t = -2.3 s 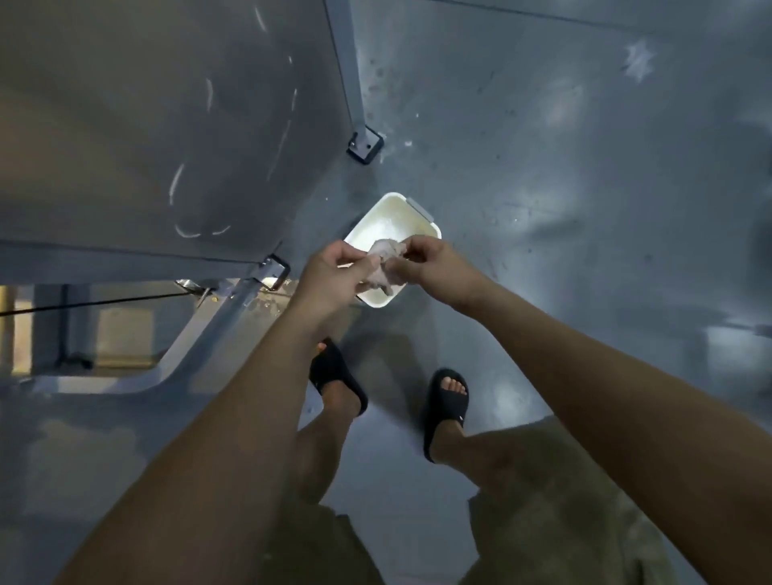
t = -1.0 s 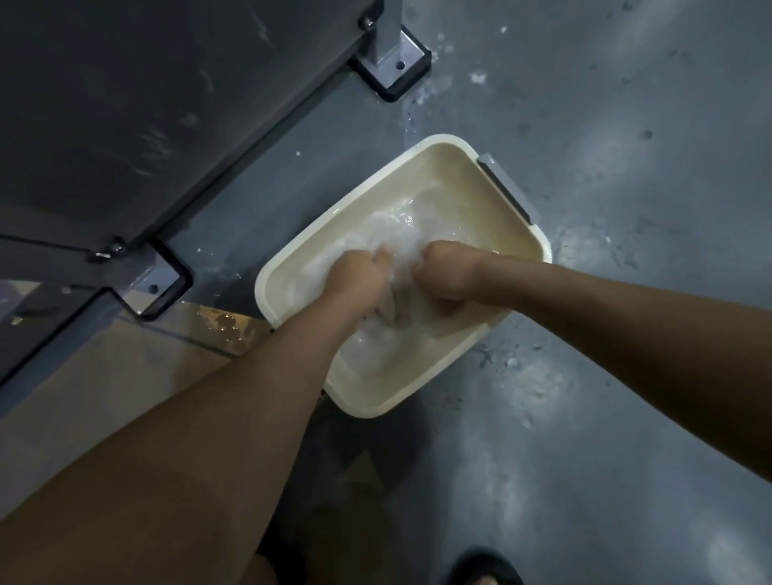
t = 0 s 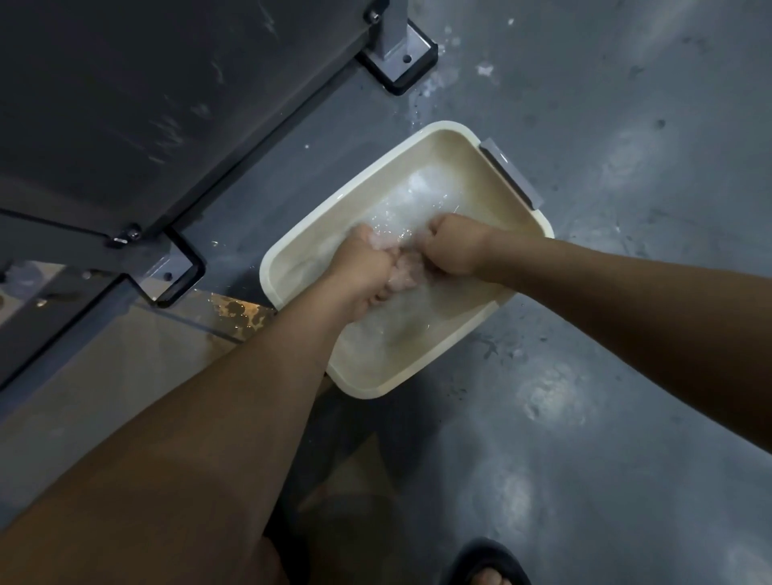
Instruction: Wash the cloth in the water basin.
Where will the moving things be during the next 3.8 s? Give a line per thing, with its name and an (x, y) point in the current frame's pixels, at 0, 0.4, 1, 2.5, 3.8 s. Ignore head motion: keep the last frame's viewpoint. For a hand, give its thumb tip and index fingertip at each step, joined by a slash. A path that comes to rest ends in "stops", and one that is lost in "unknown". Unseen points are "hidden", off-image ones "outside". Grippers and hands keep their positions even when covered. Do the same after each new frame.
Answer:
small pale pink cloth: (407, 267) (412, 256) (396, 276) (405, 265) (392, 235)
left hand: (395, 253)/(396, 250) (402, 245)/(391, 251) (381, 251)/(401, 272) (385, 270)/(397, 261) (370, 214)/(381, 229)
right hand: (421, 248)/(426, 257) (401, 240)/(417, 255) (394, 253)/(408, 291) (414, 255)/(419, 265) (393, 236)/(404, 255)

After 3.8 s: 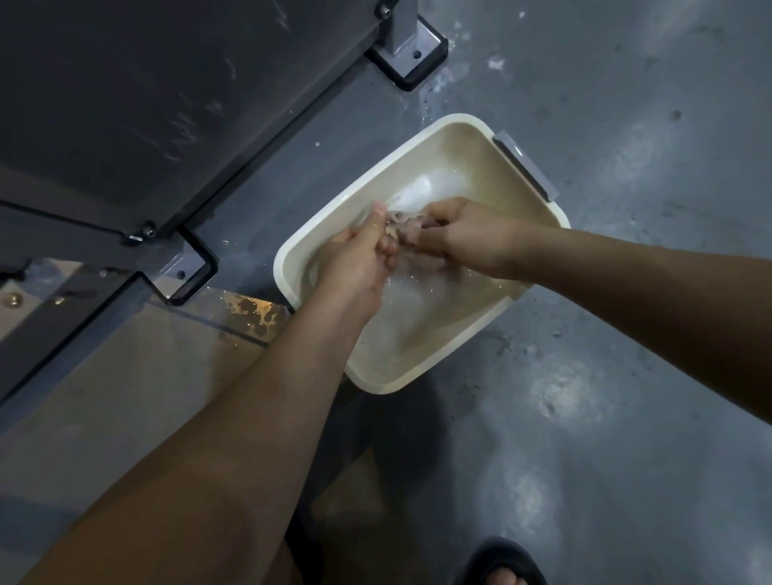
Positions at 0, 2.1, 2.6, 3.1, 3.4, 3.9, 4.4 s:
small pale pink cloth: (404, 230) (417, 261) (411, 268) (429, 272) (402, 265) (391, 266) (407, 262)
left hand: (382, 210)/(393, 224) (404, 254)/(414, 256) (403, 270)/(416, 270) (417, 252)/(443, 249) (393, 275)/(402, 266) (374, 263)/(396, 262) (393, 250)/(416, 258)
right hand: (405, 231)/(417, 249) (434, 232)/(436, 237) (399, 240)/(423, 268) (436, 243)/(430, 253) (427, 269)/(426, 273) (387, 244)/(408, 279) (424, 222)/(429, 218)

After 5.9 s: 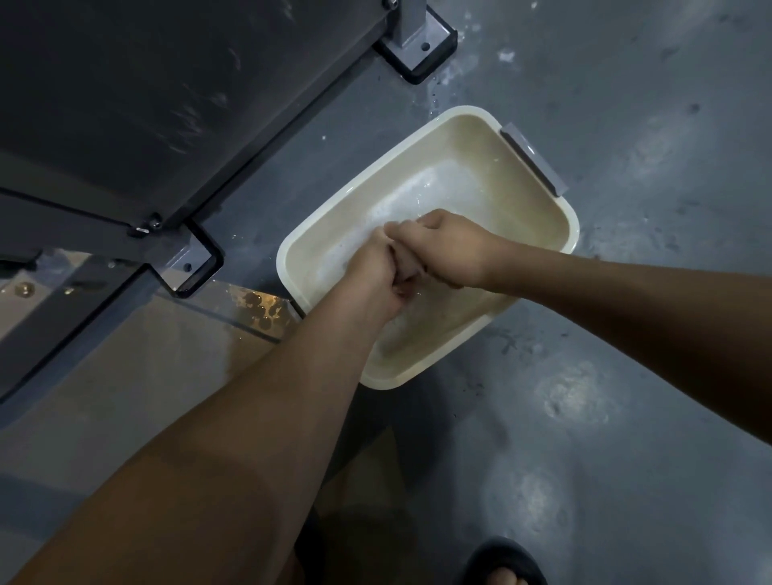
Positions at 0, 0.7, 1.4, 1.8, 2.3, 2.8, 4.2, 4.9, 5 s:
small pale pink cloth: (405, 262) (413, 248) (405, 275) (431, 287) (417, 253) (417, 254) (416, 264) (411, 254) (411, 276)
left hand: (399, 252)/(409, 256) (399, 248)/(420, 239) (390, 250)/(409, 259) (423, 257)/(451, 257) (394, 278)/(388, 251) (401, 252)/(427, 259) (410, 267)/(420, 259) (394, 245)/(422, 256) (399, 230)/(428, 251)
right hand: (393, 224)/(417, 274) (425, 201)/(447, 206) (384, 234)/(415, 281) (415, 218)/(430, 254) (434, 246)/(435, 230) (399, 218)/(420, 258) (428, 253)/(435, 238) (428, 247)/(448, 256) (416, 257)/(429, 286)

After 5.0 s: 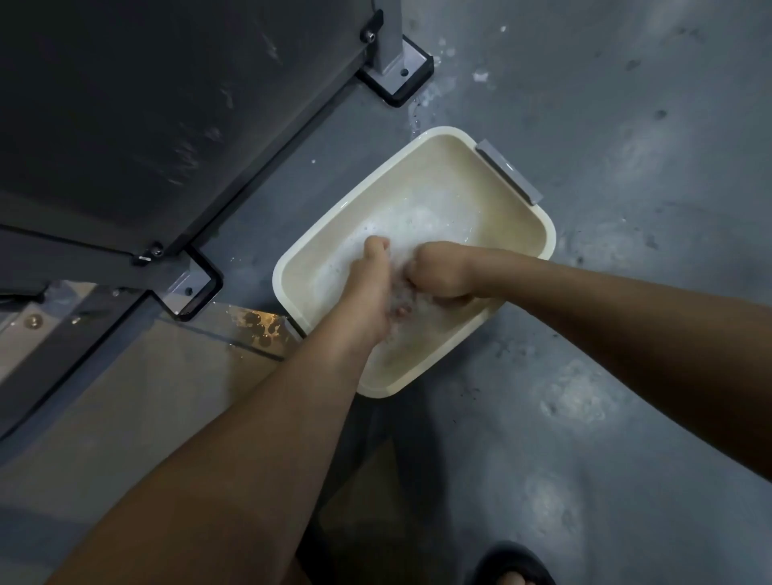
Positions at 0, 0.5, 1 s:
small pale pink cloth: (402, 287) (401, 273) (401, 260)
left hand: (388, 244)/(417, 263) (408, 243)/(424, 255) (376, 281)/(379, 261)
right hand: (406, 268)/(419, 296) (403, 226)/(418, 266) (424, 251)/(419, 234)

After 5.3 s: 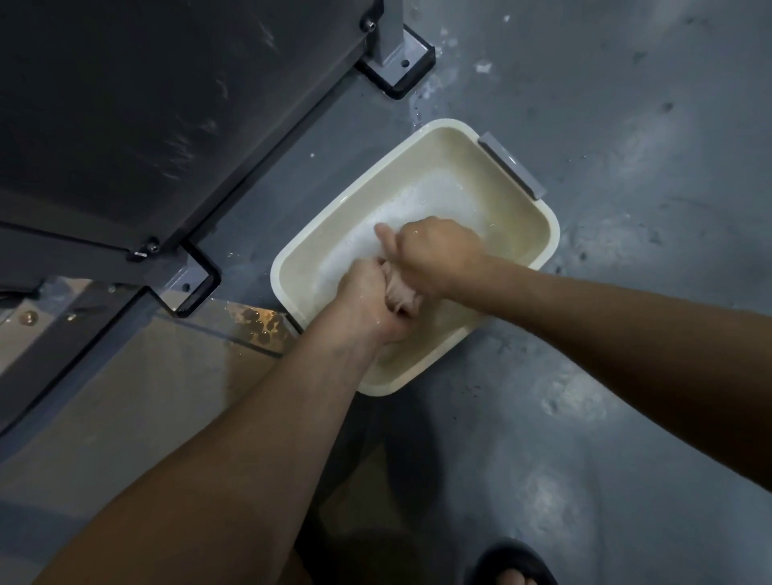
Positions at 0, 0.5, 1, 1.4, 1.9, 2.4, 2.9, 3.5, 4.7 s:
small pale pink cloth: (401, 289) (398, 278) (397, 268) (398, 262) (399, 245) (430, 267) (412, 259) (427, 239) (437, 234)
right hand: (382, 221)/(404, 266) (368, 261)/(384, 297) (407, 207)/(416, 229) (391, 232)/(399, 270) (406, 220)/(398, 259) (420, 279)/(418, 277) (423, 254)/(425, 263) (418, 284)/(431, 268) (431, 268)/(446, 248)

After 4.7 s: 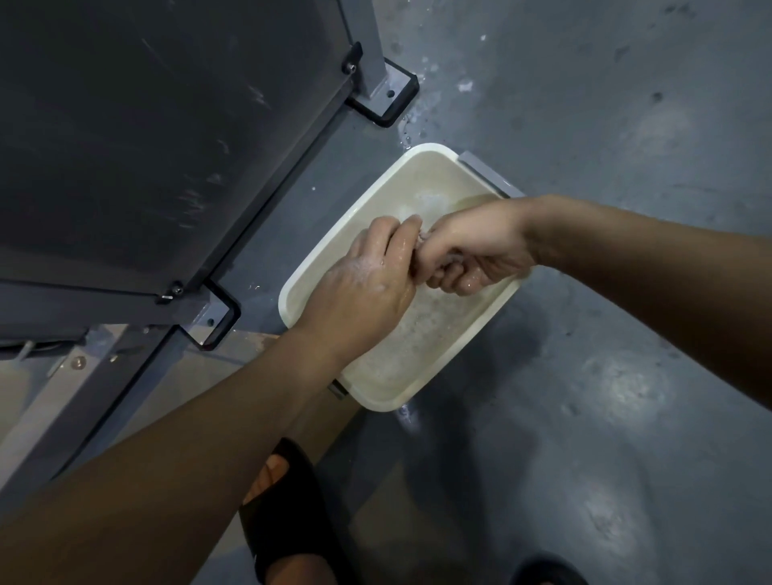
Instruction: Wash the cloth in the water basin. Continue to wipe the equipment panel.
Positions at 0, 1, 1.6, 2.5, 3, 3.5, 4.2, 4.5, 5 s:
small pale pink cloth: (425, 251) (421, 270) (418, 249) hidden hidden (399, 296) (379, 166) (104, 31) (139, 125)
left hand: (406, 272)/(410, 220) (443, 311)/(429, 295) (388, 266)/(406, 234) (419, 317)/(401, 290) (383, 278)/(354, 256) (394, 318)/(387, 316) (367, 189)/(328, 165) (124, 33)/(113, 66) (124, 114)/(94, 138)
right hand: (423, 284)/(433, 264) (417, 252)/(449, 261) (418, 287)/(423, 271) (414, 247)/(426, 250) (350, 168)/(394, 194) (410, 273)/(414, 277) (374, 154)/(381, 155) outside/(119, 16) outside/(125, 38)

